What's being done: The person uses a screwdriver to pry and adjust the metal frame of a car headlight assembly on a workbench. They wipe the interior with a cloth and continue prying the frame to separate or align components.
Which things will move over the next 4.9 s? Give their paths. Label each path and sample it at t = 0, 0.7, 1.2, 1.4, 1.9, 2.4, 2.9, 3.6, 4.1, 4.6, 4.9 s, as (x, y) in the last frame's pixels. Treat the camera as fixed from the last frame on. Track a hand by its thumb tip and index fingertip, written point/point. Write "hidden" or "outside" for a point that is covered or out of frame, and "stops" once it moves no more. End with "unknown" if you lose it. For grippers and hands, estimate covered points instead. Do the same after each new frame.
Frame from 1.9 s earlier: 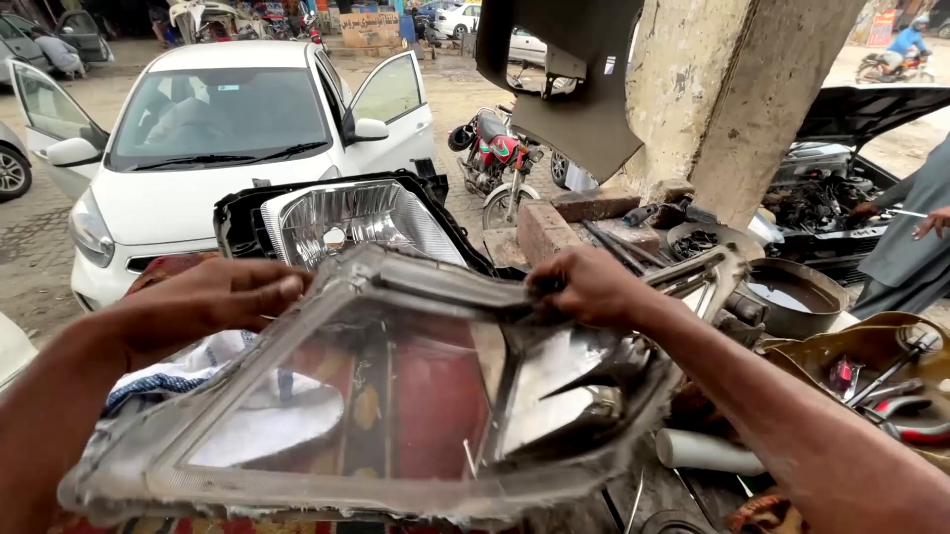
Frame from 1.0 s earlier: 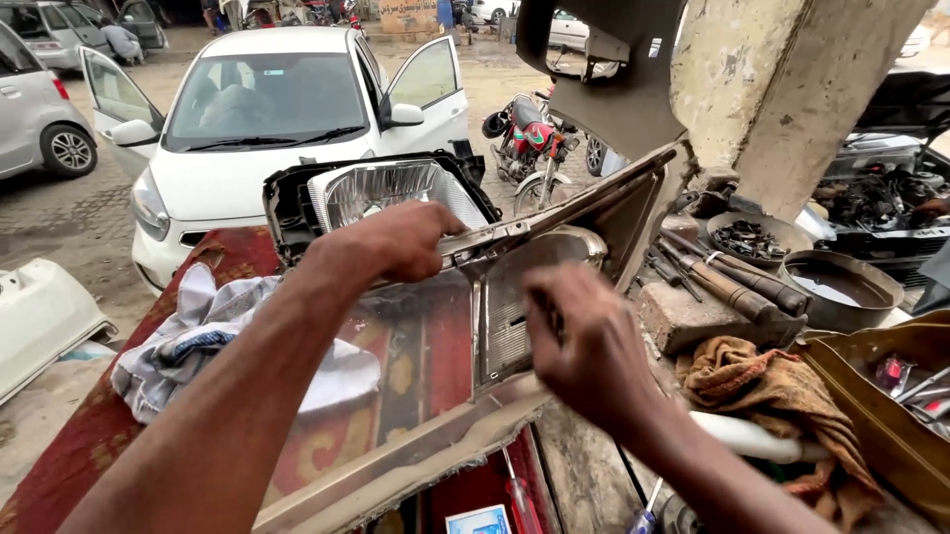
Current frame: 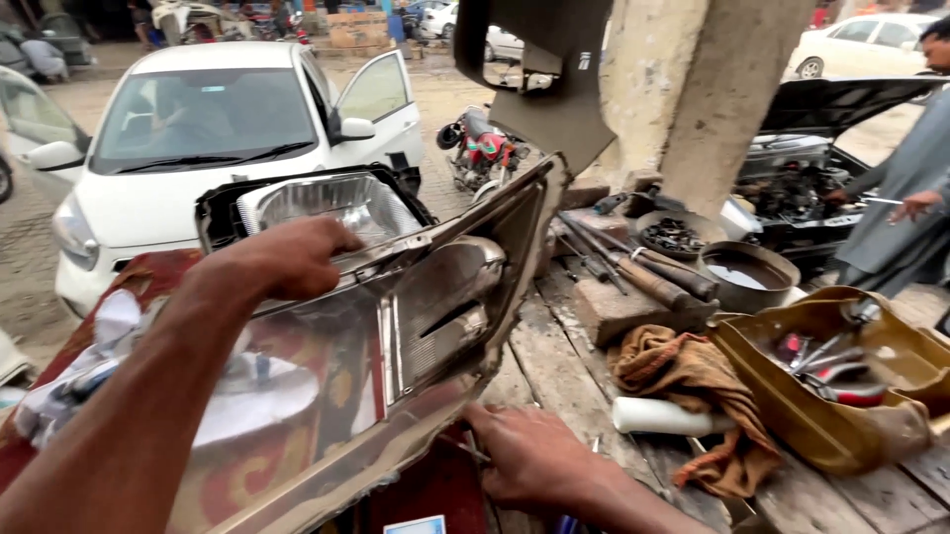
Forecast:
red-handled screwdriver: (483, 494) (483, 494) (460, 460) (481, 474) (487, 448) (477, 353) (513, 261) (510, 224) (511, 215) (507, 208) (499, 210)
left hand: (317, 272)/(373, 254) (321, 279)/(372, 254) (323, 278)/(377, 254) (318, 280)/(368, 252) (322, 279)/(371, 257) (331, 278)/(368, 265) (332, 281)/(369, 265) (336, 287)/(362, 274) (339, 288)/(363, 273) (337, 283)/(367, 269) (332, 286)/(363, 279)
right hand: (491, 471)/(463, 427) (495, 396)/(502, 407) (467, 487)/(477, 449) (473, 459)/(457, 458) (542, 451)/(517, 460) (486, 378)/(462, 366) (490, 274)/(500, 241) (494, 215)/(516, 201) (489, 192)/(510, 194) (489, 184)/(504, 200) (495, 215)/(491, 201)

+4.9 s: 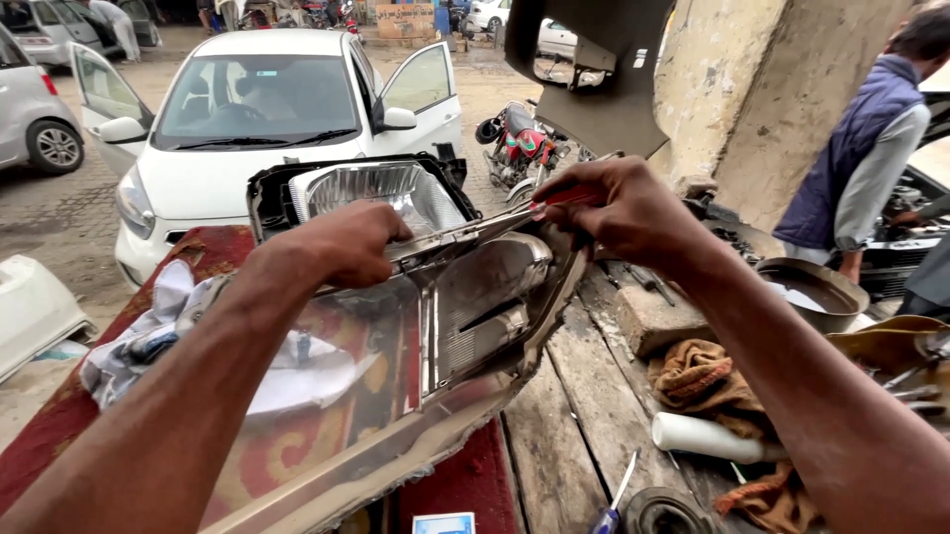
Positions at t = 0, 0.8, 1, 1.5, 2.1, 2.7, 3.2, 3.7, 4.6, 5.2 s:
clear headlight lens with frame: (401, 353) (407, 344) (406, 346) (388, 362) (389, 367) (386, 368) (385, 372) (385, 372) (376, 372) (368, 376)
red-handled screwdriver: (543, 209) (558, 213) (560, 216) (542, 237) (550, 242) (555, 246) (551, 249) (553, 253) (513, 247) (479, 441)
left hand: (373, 275)/(403, 269) (421, 270)/(422, 258) (417, 266)/(428, 255) (408, 268)/(440, 246) (435, 283)/(444, 271) (431, 279)/(450, 271) (430, 283)/(449, 277) (431, 290)/(451, 279) (422, 290)/(441, 276) (436, 293)/(436, 284)
right hand: (545, 215)/(542, 200) (560, 217)/(558, 207) (574, 217)/(563, 216) (549, 238)/(545, 238) (553, 243)/(547, 256) (558, 270)/(542, 245) (560, 263)/(531, 242) (546, 246)/(528, 244) (541, 272)/(505, 262) (502, 437)/(480, 445)

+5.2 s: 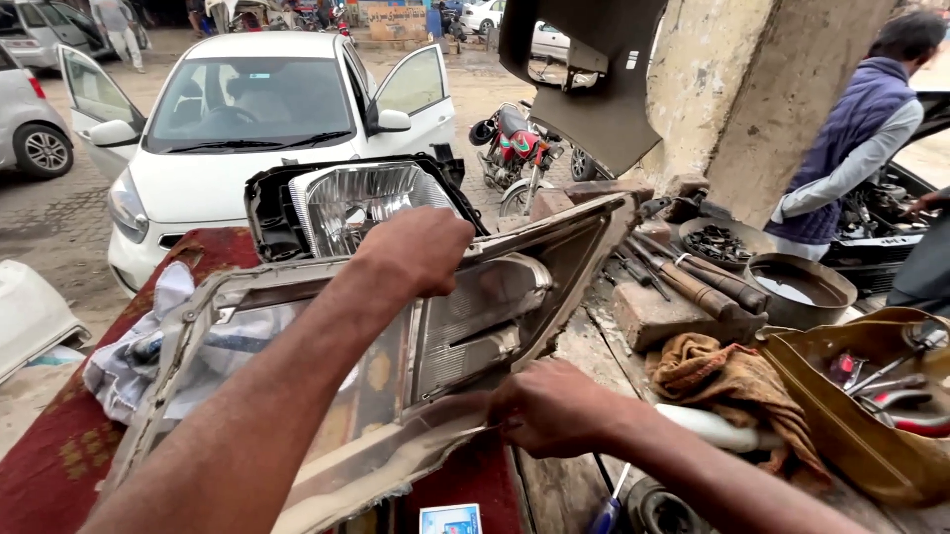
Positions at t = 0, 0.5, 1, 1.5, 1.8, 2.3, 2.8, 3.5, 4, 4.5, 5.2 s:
red-handled screwdriver: (487, 427) (509, 419) stops
brown rag: (720, 386) (736, 400) (654, 309) (561, 336) (581, 366) (536, 354) (591, 357) (573, 372) (572, 404) (531, 393) (497, 427)
left hand: (443, 284)/(442, 275) (432, 274)/(439, 271) (427, 273)/(432, 264) stops
right hand: (509, 423)/(488, 432) (689, 392)/(688, 370) (658, 211)/(634, 181) (539, 317)/(546, 295) (564, 309)/(571, 293) (521, 335)/(515, 344) (606, 264)/(581, 263) (582, 303)/(569, 286) (573, 336)/(572, 330) (499, 387)/(499, 382) (493, 411)/(467, 396)

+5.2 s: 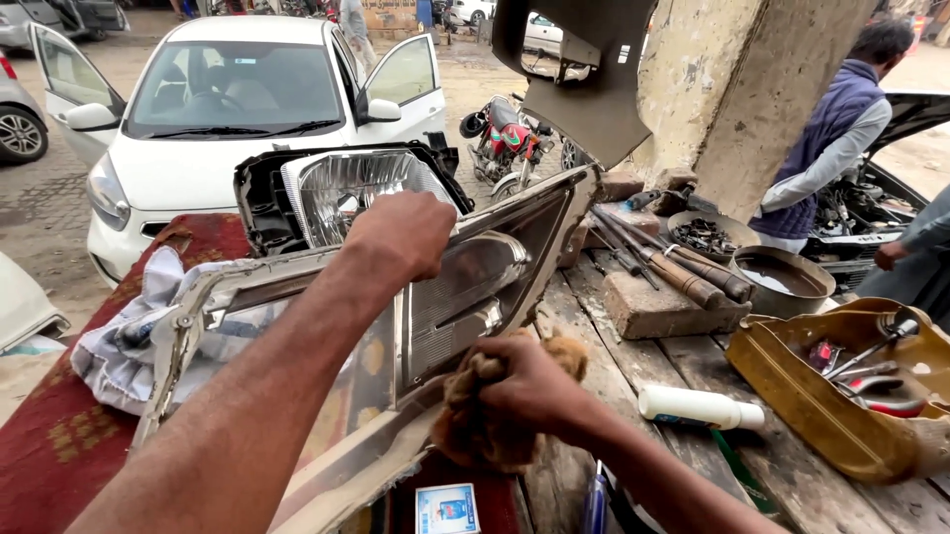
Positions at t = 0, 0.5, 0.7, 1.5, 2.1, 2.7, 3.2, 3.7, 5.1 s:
clear headlight lens with frame: (377, 349) (373, 350) (376, 348) (378, 349) (377, 345) (376, 347) (376, 350) (371, 354) (361, 327)
red-handled screwdriver: (502, 404) (502, 404) (502, 404) (502, 404) (502, 404) (502, 404) (502, 404) (502, 404) (528, 274)
brown rag: (497, 408) (484, 350) (495, 360) (530, 325) (570, 304) (543, 360) (541, 352) (602, 357) (558, 403)
left hand: (422, 261)/(423, 254) (415, 263)/(416, 263) (418, 258)/(420, 258) (422, 257)/(426, 256) (418, 259)/(420, 260) (424, 265)/(424, 261) (419, 266)/(419, 261) (415, 261)/(411, 255) (427, 238)/(424, 236)
right hand: (488, 398)/(462, 383) (482, 342)/(496, 310) (485, 377)/(483, 346) (499, 262)/(503, 245) (559, 208)/(574, 206) (506, 324)/(500, 318) (529, 319)/(515, 306) (598, 295)/(594, 312) (527, 290)/(523, 262)

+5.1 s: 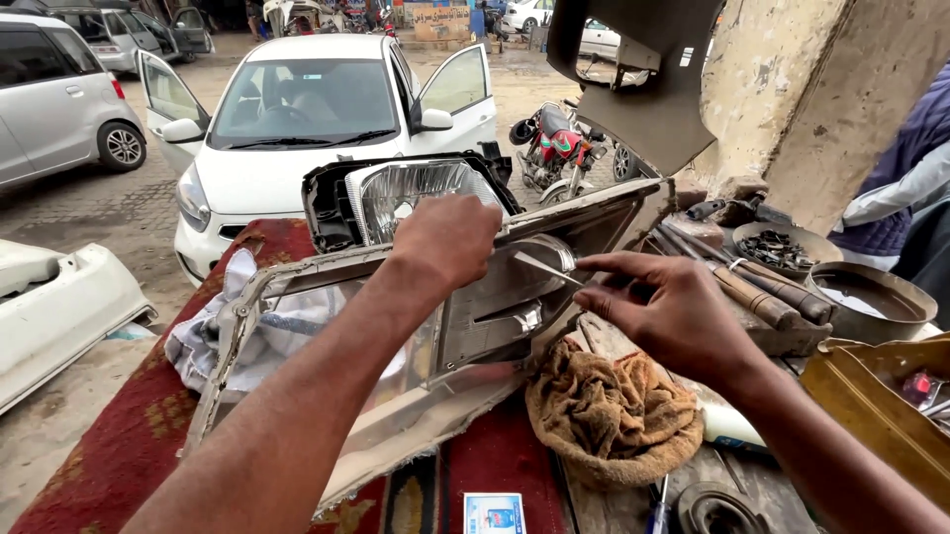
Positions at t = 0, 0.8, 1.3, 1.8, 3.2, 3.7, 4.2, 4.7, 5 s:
red-handled screwdriver: (582, 283) (574, 251) (573, 250) (574, 242) (587, 257) (563, 248) (573, 255) (566, 250) (600, 265)
left hand: (481, 244)/(478, 242) (500, 241)/(482, 243) (498, 236)/(480, 241) (483, 252)/(477, 260) (479, 257)/(483, 264) stops
right hand: (582, 299)/(578, 270) (563, 258)/(564, 237) (564, 249)/(563, 239) (572, 252)/(558, 245) (591, 279)/(576, 257) (592, 271)/(567, 260) (585, 276)/(567, 254) (597, 267)/(571, 253) (582, 263)/(564, 260)

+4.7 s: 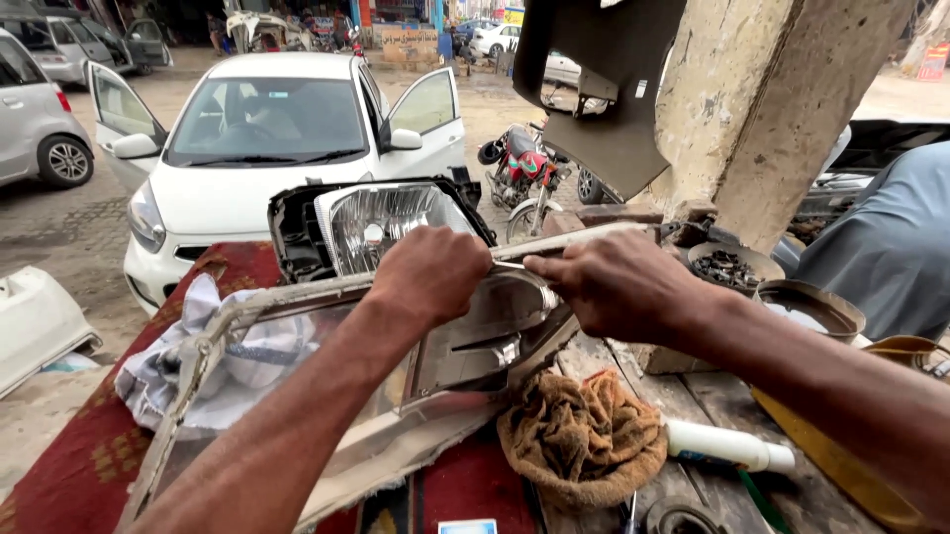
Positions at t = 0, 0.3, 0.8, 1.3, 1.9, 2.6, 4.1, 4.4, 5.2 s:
red-handled screwdriver: (528, 268) (560, 283) (558, 281) (563, 282) (548, 274) (542, 268) (553, 280) (542, 273) (525, 267)
right hand: (557, 285)/(533, 272) (543, 282)/(527, 278) (540, 280)/(524, 272) (548, 281)/(538, 288) (551, 288)/(544, 289) (533, 289)/(519, 266) (546, 283)/(529, 279) (541, 286)/(524, 263) (555, 291)/(530, 284)

